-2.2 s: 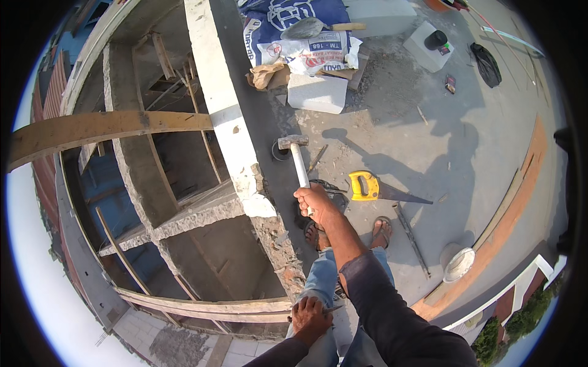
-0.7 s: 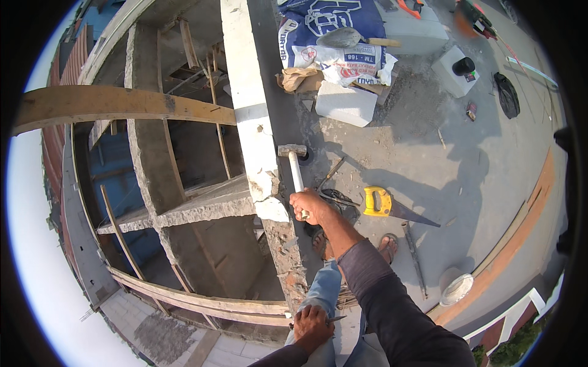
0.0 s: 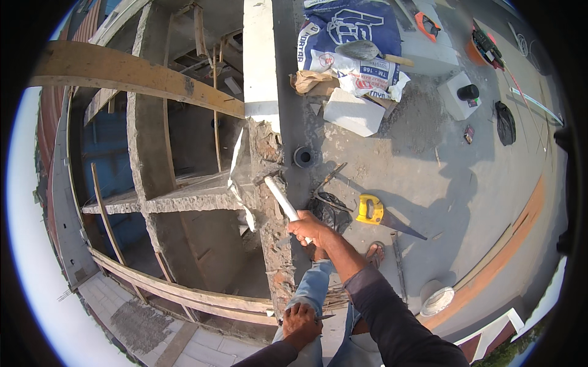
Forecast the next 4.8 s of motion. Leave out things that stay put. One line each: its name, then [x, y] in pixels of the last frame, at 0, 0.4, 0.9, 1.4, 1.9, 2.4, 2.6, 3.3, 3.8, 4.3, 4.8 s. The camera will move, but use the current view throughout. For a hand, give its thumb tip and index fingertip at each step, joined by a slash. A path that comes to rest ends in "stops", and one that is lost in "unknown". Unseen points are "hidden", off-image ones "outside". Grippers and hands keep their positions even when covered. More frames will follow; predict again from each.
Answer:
sledgehammer with white handle: [278, 195] [299, 171] [273, 242] [327, 263] [470, 293] [456, 298] [450, 299] [471, 293] [463, 312] [448, 293] [432, 273]
small metal chisel: [323, 317] [332, 321] [334, 315] [341, 315] [297, 337] [310, 360] [307, 360] outside [249, 339] [207, 312] [202, 287]
left hand: [319, 322]/[312, 314] [328, 323]/[321, 318] [332, 317]/[327, 315] [337, 318]/[332, 316] [299, 334]/[307, 335] [313, 360]/[326, 360] [312, 362]/[322, 361] outside [254, 339]/[271, 334] [214, 307]/[231, 315] [221, 288]/[224, 297]
right hand: [287, 228]/[291, 224] [304, 212]/[309, 209] [279, 274]/[284, 271] [345, 292]/[349, 287] [473, 313]/[477, 312] [464, 329]/[467, 323] [465, 320]/[467, 314] [479, 306]/[481, 305] [454, 319]/[453, 320] [414, 326]/[411, 326] [422, 289]/[418, 289]

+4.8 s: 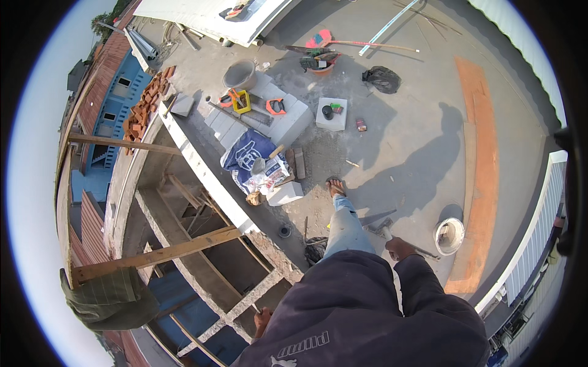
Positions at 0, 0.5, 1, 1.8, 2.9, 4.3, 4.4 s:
sledgehammer with white handle: [387, 233] [345, 178] [301, 153] [317, 179] [275, 189] [285, 192] [283, 197]
small metal chisel: [256, 309] [251, 230] [299, 243] hidden [297, 236] stops
blue and white mortar bag: [254, 162] [254, 162] [254, 162] [283, 162] [356, 163] stops
large white concrete block: [286, 194] [286, 194] [286, 194] [286, 194] [286, 194] [296, 173] [297, 173]
left hand: [264, 305]/[270, 311] [259, 227]/[263, 235] [295, 243]/[294, 244] [290, 240]/[289, 238] [293, 238]/[291, 239] stops
right hand: [388, 246]/[388, 248] [340, 196]/[345, 202] [288, 158]/[296, 166] [310, 170]/[317, 172] [287, 203]/[294, 200] [281, 214]/[285, 214] [278, 218]/[283, 218]

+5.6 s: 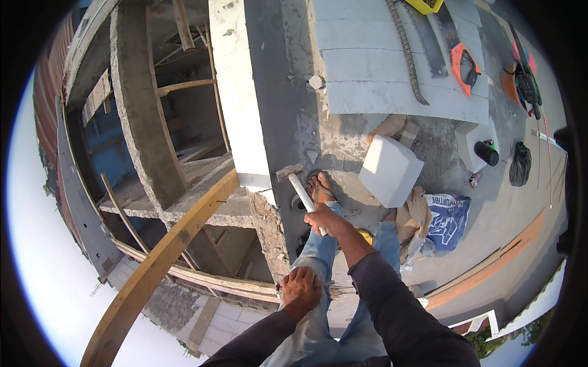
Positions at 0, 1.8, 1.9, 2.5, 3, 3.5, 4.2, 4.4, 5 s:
sledgehammer with white handle: [299, 188] [310, 176] [305, 179] [325, 159] stops
small metal chisel: [325, 284] [326, 284] [326, 284] [324, 284] hidden hidden hidden hidden [338, 284]
short white block slab: [252, 167] [252, 167] [252, 167] [252, 167] [258, 164] [252, 166] [303, 196] [291, 221] [372, 197]
left hand: [318, 279]/[314, 274] [320, 280]/[315, 276] [320, 280]/[315, 276] [317, 281]/[312, 276] [315, 280]/[312, 275] [323, 287]/[318, 276] [327, 280]/[323, 274] [329, 280]/[325, 275] [330, 282]/[326, 278]
right hand: [302, 218]/[305, 217] [319, 215]/[321, 212] [317, 214]/[319, 212] [311, 175]/[320, 162] [270, 179]/[280, 182] [259, 183]/[271, 185] [309, 213]/[320, 213] [302, 234]/[313, 232] [373, 217]/[382, 218]

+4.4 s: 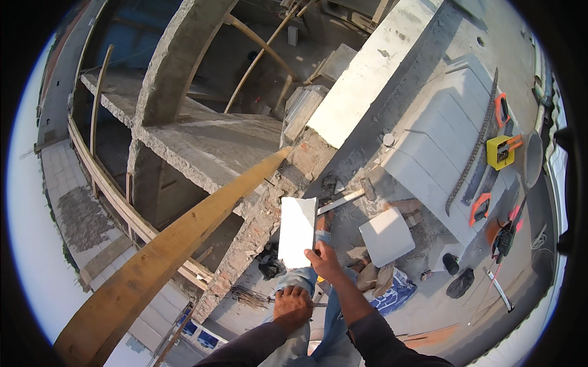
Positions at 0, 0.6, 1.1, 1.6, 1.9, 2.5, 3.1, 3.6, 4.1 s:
sledgehammer with white handle: [349, 197] [349, 197] [349, 197] [350, 196] [368, 203] [368, 186] [390, 185] [389, 138] [394, 142]
small metal chisel: hidden [312, 306] [310, 307] [297, 308] [298, 305] [300, 298] [301, 295] [312, 279] [328, 263]
short white block slab: [298, 232] [361, 248] [414, 276] [412, 256] stops
left hand: [309, 301]/[304, 295] [307, 303]/[302, 297] [306, 302]/[301, 297] [295, 302]/[290, 296] [297, 300]/[292, 294] [299, 294]/[293, 287] [300, 289]/[296, 283] [313, 276]/[306, 270] [333, 258]/[325, 253]
right hand: [307, 251]/[315, 254] [361, 265]/[365, 269] [403, 294]/[402, 292] [330, 195]/[336, 202] [347, 208]/[347, 212] [337, 194]/[339, 193] [352, 194]/[353, 195] [359, 153]/[359, 152] [361, 156]/[358, 158]

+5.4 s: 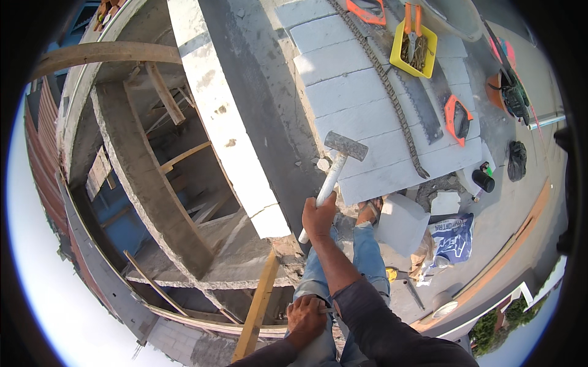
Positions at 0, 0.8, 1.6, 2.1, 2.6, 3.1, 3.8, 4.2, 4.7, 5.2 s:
sledgehammer with white handle: [334, 174] [294, 161] [297, 182] [294, 179] [295, 185] [317, 167] stops
small metal chisel: [326, 310] [324, 309] [320, 310] [320, 310] [319, 310] [244, 213] [266, 213] [259, 216] [248, 216] [273, 217]
long white block slab with grey spot: [233, 149] [233, 149] [233, 149] [233, 149] [233, 149] [243, 155] [265, 177] [283, 203] [340, 245] hidden
small broken white block piece: hidden hidden hidden [256, 199] [256, 199] [257, 202] [269, 199] [261, 202] [264, 197] [289, 198]
squarish broken white block piece: [270, 222] [270, 222] [270, 222] [270, 222] [270, 222] [270, 222] [287, 221] [277, 225] [284, 222] [315, 221]
left hand: [323, 305]/[319, 302] [321, 304]/[316, 302] [318, 304]/[313, 302] [318, 304]/[314, 301] [318, 306]/[314, 301] [247, 213]/[242, 216] [267, 214]/[258, 211] [263, 212]/[258, 214] [257, 210]/[260, 213] [289, 214]/[275, 218]
right hand: [308, 201]/[316, 196] [296, 189]/[301, 186] [292, 207]/[295, 203] [297, 205]/[296, 199] [296, 212]/[299, 207] [261, 178]/[273, 167] [277, 195]/[286, 191] [302, 225]/[309, 212] [360, 267]/[367, 264] [401, 284]/[405, 277]

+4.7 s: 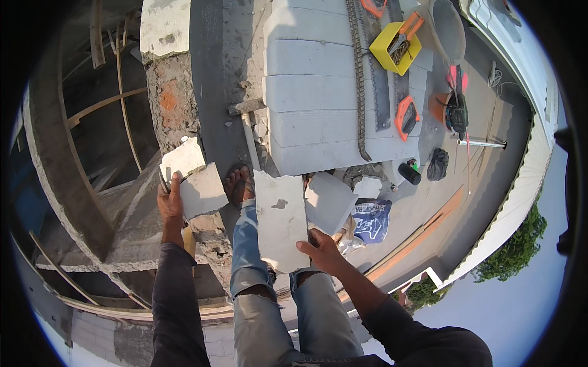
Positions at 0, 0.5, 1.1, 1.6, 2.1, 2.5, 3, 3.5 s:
sledgehammer with white handle: [249, 133] [249, 133] [249, 133] [241, 130] [265, 134] [252, 34] [215, 35] [228, 34]
small metal chisel: [164, 182] [194, 184] [268, 240] [253, 290] [232, 283] [212, 217] [198, 205] [194, 193]
small broken white block piece: [183, 160] [211, 163] [348, 208] [348, 208] [348, 208] [348, 208] hidden hidden
squarish broken white block piece: [202, 191] [237, 192] [331, 219] [331, 219] [331, 219] hidden hidden hidden
left hand: [176, 174]/[176, 179] [215, 181]/[196, 186] [285, 246]/[267, 247] [269, 299]/[246, 292] [251, 274]/[231, 278] [230, 217]/[205, 221] [217, 196]/[190, 200] [217, 187]/[185, 192]
right hand: [297, 245]/[302, 242] [331, 262]/[334, 255] [264, 225]/[264, 212] [234, 164]/[234, 158] [255, 181]/[250, 170] [218, 63]/[225, 64] [208, 70]/[209, 71] [214, 67]/[215, 71]

